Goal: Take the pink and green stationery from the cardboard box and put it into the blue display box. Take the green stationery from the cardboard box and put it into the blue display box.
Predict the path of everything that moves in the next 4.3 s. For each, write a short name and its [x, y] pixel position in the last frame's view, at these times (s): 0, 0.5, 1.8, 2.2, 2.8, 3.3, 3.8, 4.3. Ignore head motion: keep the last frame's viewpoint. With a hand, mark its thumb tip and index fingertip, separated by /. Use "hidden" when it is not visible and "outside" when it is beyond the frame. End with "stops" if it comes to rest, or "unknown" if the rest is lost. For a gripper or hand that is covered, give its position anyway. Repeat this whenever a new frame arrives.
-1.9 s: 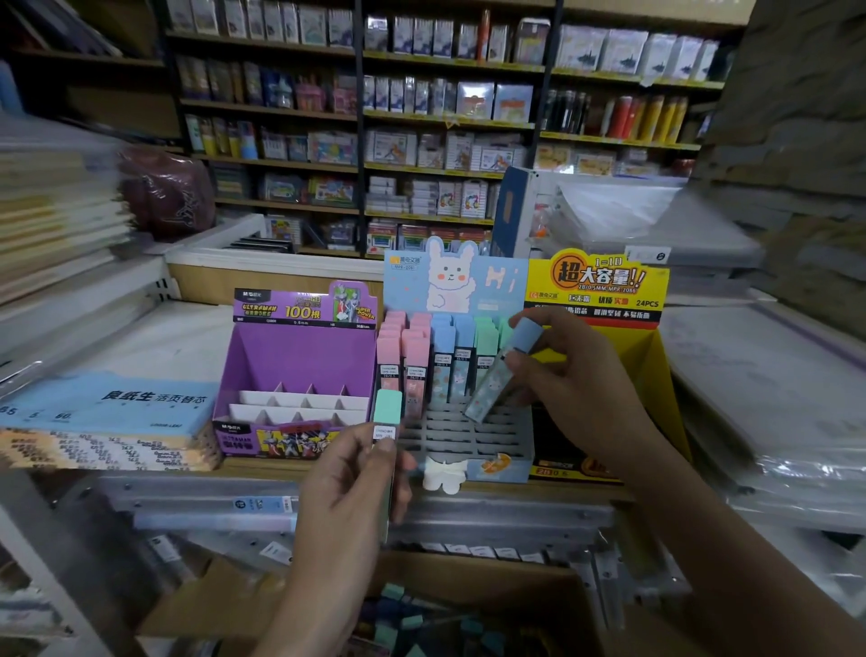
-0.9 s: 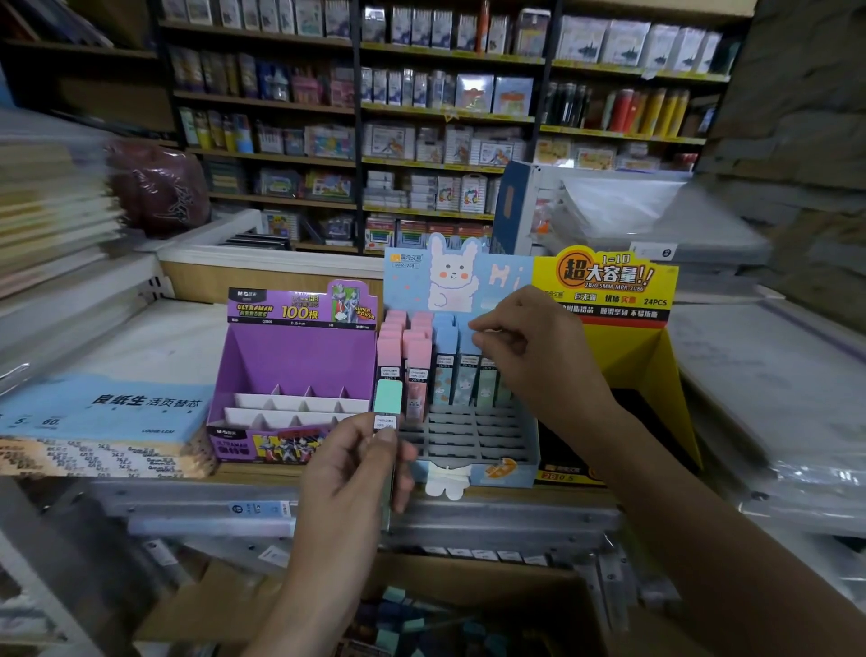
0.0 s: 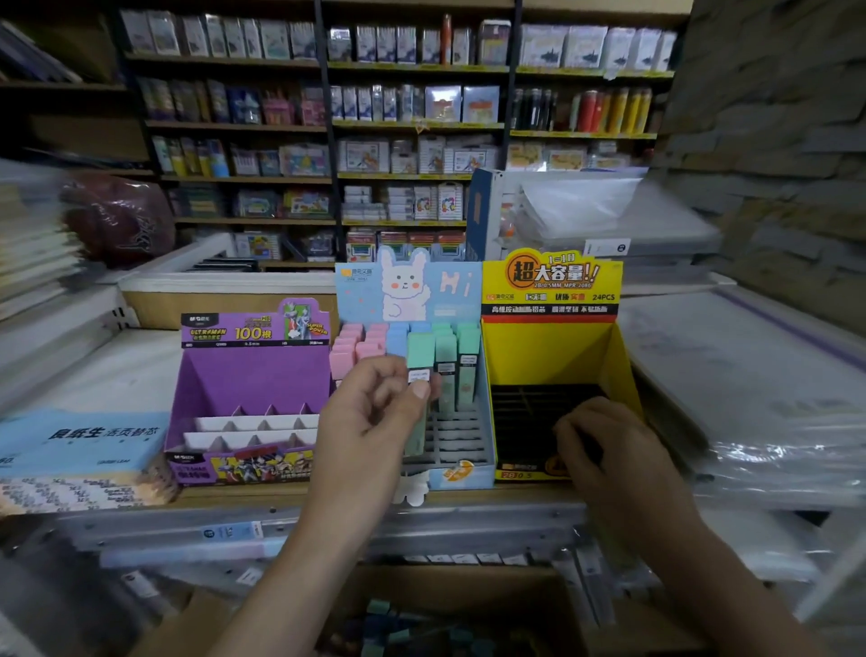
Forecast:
green pencil lead tube: [418, 393] [453, 376] [467, 370] stops
left hand: [421, 386]/[422, 383] [454, 371]/[454, 367] [454, 362]/[464, 322] [468, 373]/[465, 322] [468, 372]/[468, 314] [445, 396]/[448, 355] [358, 607]/[371, 574] outside
right hand: [561, 428]/[557, 442] [566, 431]/[566, 453] [566, 435]/[564, 453] [565, 434]/[563, 454] [565, 429]/[565, 455] [567, 424]/[565, 452] [480, 587]/[494, 633] outside

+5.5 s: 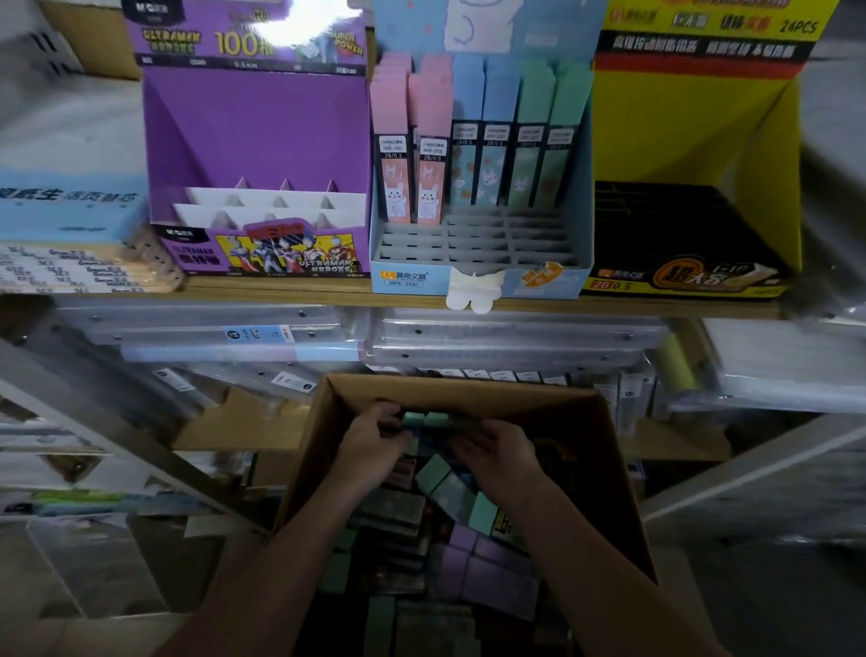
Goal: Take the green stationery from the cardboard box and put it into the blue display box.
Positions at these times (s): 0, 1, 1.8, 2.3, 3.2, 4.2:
green pencil lead tube: hidden hidden hidden [454, 451] [443, 430] [440, 279]
green pencil lead tube: [449, 424] [435, 444] [357, 468] [350, 471] [405, 433] [391, 284]
green pencil lead tube: [417, 423] [421, 449] [347, 487] [343, 463] [387, 426] [364, 266]
left hand: [407, 429]/[401, 405] [433, 471]/[426, 464] [382, 467]/[391, 477] [381, 499]/[386, 485] [443, 439]/[436, 430] [450, 273]/[456, 254]
right hand: [475, 427]/[468, 423] [437, 461]/[429, 452] [445, 467]/[439, 462] [458, 463]/[450, 452] [457, 474]/[461, 449] [606, 137]/[584, 51]

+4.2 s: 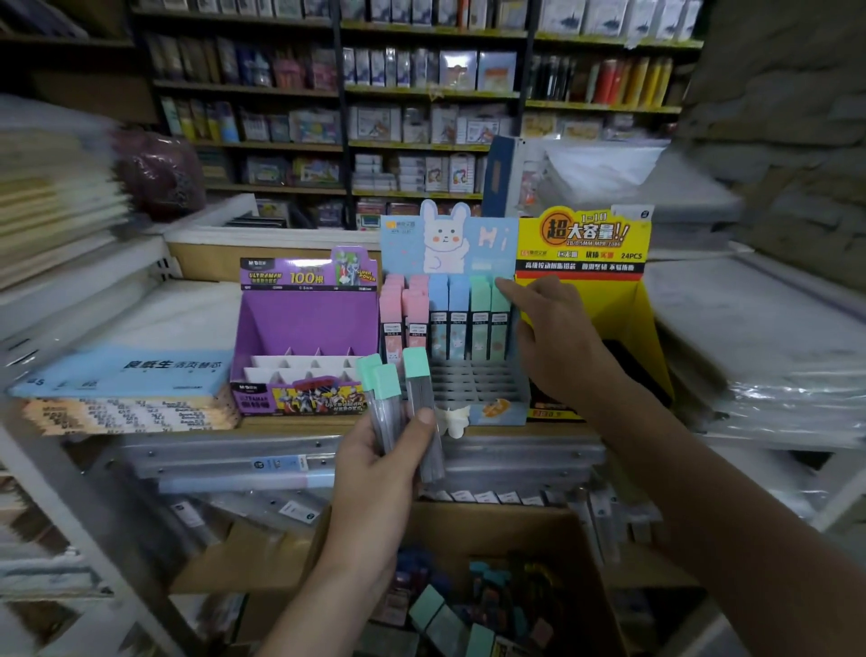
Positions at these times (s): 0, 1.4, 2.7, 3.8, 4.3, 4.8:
green pencil lead tube: [422, 413] [468, 367] [509, 322] stops
green pencil lead tube: [391, 417] [432, 377] [449, 339] [470, 338] [485, 339] [498, 301]
green pencil lead tube: [375, 406] [419, 366] [422, 330] [434, 335] [436, 333] [404, 338]
left hand: [427, 409]/[431, 398] [467, 374]/[471, 388] [447, 331]/[456, 340] [468, 346]/[464, 336] [478, 342]/[467, 335] [410, 340]/[425, 353]
right hand: [525, 320]/[504, 275] [490, 344]/[473, 345] [516, 303]/[517, 304] [512, 300]/[513, 309] [497, 304]/[494, 299] [508, 279]/[513, 267]

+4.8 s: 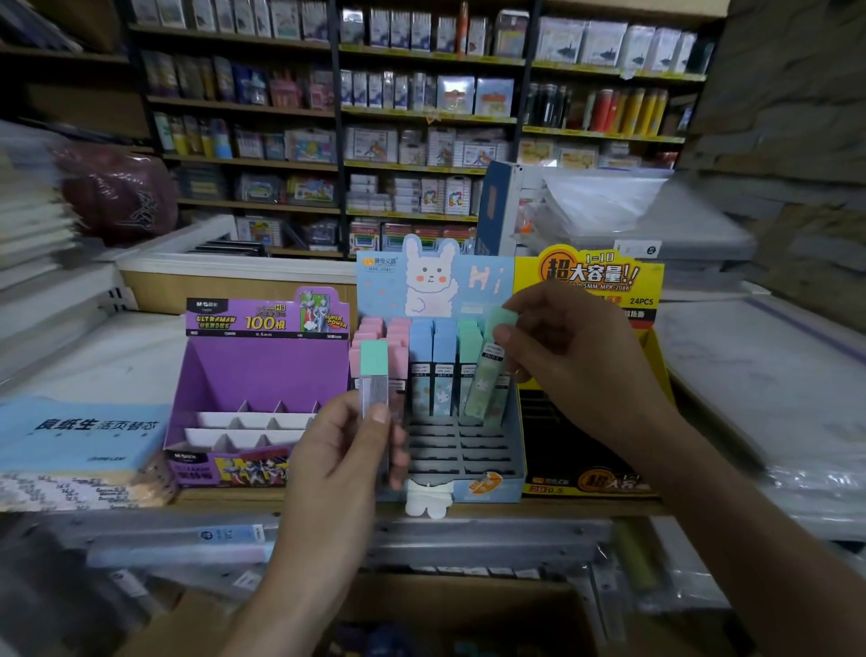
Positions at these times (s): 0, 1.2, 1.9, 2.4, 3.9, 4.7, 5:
green pencil lead tube: [489, 366] [471, 379] stops
green pencil lead tube: [375, 404] [382, 407] [396, 406] [432, 398] [486, 388] [495, 392] [500, 391]
left hand: [382, 407]/[400, 422] [383, 409]/[397, 426] [385, 394]/[422, 405] [458, 394]/[455, 399] [489, 392]/[485, 388] [495, 410]/[488, 407] [478, 422]/[485, 406]
right hand: [502, 333]/[508, 319] [476, 357]/[474, 342] [554, 386]/[549, 391] [598, 438]/[597, 467] [608, 445]/[606, 480] [606, 445]/[622, 487] [603, 439]/[620, 488]

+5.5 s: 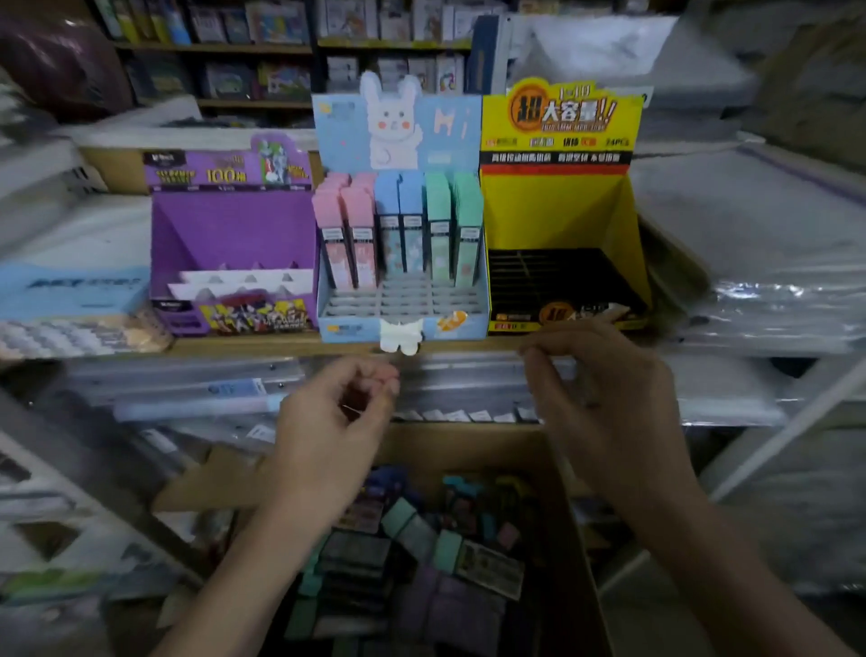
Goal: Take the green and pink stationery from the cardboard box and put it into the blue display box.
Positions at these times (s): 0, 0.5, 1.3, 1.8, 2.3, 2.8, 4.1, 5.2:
green pencil lead tube: hidden hidden [348, 633] [369, 630] [373, 630] [348, 631] [403, 631] [364, 562]
left hand: [387, 388]/[397, 379] [345, 537]/[353, 534] [294, 629]/[325, 588] [347, 643]/[353, 611] [353, 653]/[368, 633] [344, 650]/[353, 640] [388, 654]/outside [361, 576]/[362, 568]
right hand: [534, 355]/[526, 354] [458, 537]/[455, 541] [403, 636]/[395, 617] [530, 640]/[515, 632] outside/[497, 648] outside [434, 610]/[429, 589] [499, 524]/[486, 509]

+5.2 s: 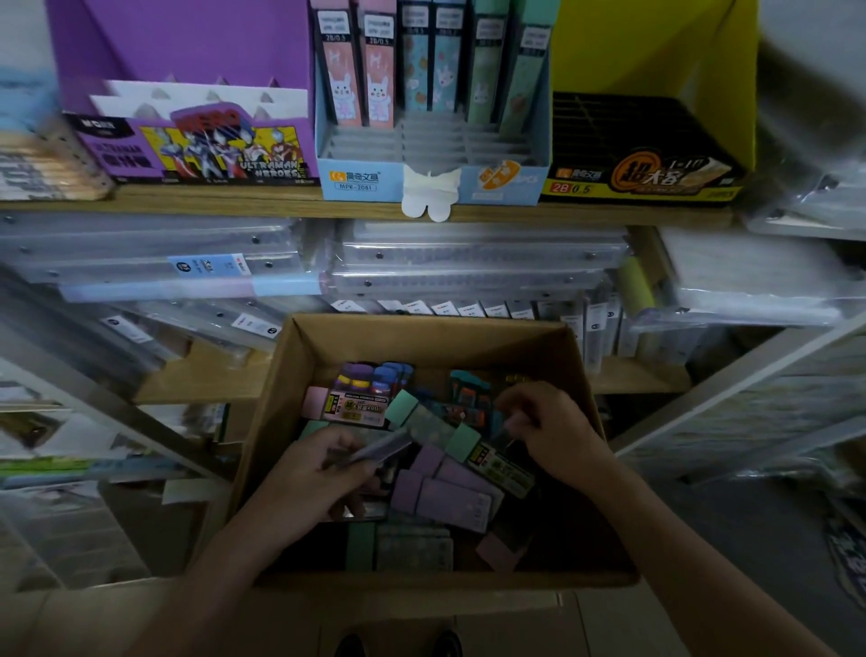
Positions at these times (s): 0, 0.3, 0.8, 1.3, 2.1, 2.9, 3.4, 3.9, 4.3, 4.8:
green pencil lead tube: [374, 451] [363, 456] [359, 436] [367, 420] [297, 422] [381, 360] [359, 292] [255, 202] [240, 184] [245, 187]
pink pencil lead tube: [509, 431] [498, 397] [403, 459] [386, 448] [311, 445] [425, 346] [483, 239] outside outside [336, 8]
wide lead case with green cap and yellow label: [490, 462] [490, 462] [490, 462] [490, 462] [467, 445] [485, 409] [485, 409] [485, 409] hidden hidden
left hand: [371, 464]/[373, 457] [363, 463]/[373, 445] [385, 437]/[394, 437] [388, 406]/[404, 451] [315, 413]/[329, 436] [452, 371]/[439, 350] [365, 244]/[390, 262] [249, 148]/[296, 159] [241, 152]/[276, 127] [239, 153]/[278, 146]
right hand: [513, 416]/[500, 402] [522, 373]/[528, 352] [401, 406]/[404, 388] [423, 392]/[415, 384] [496, 477]/[475, 448] [429, 315]/[409, 335] [496, 194]/[502, 188] outside outside outside

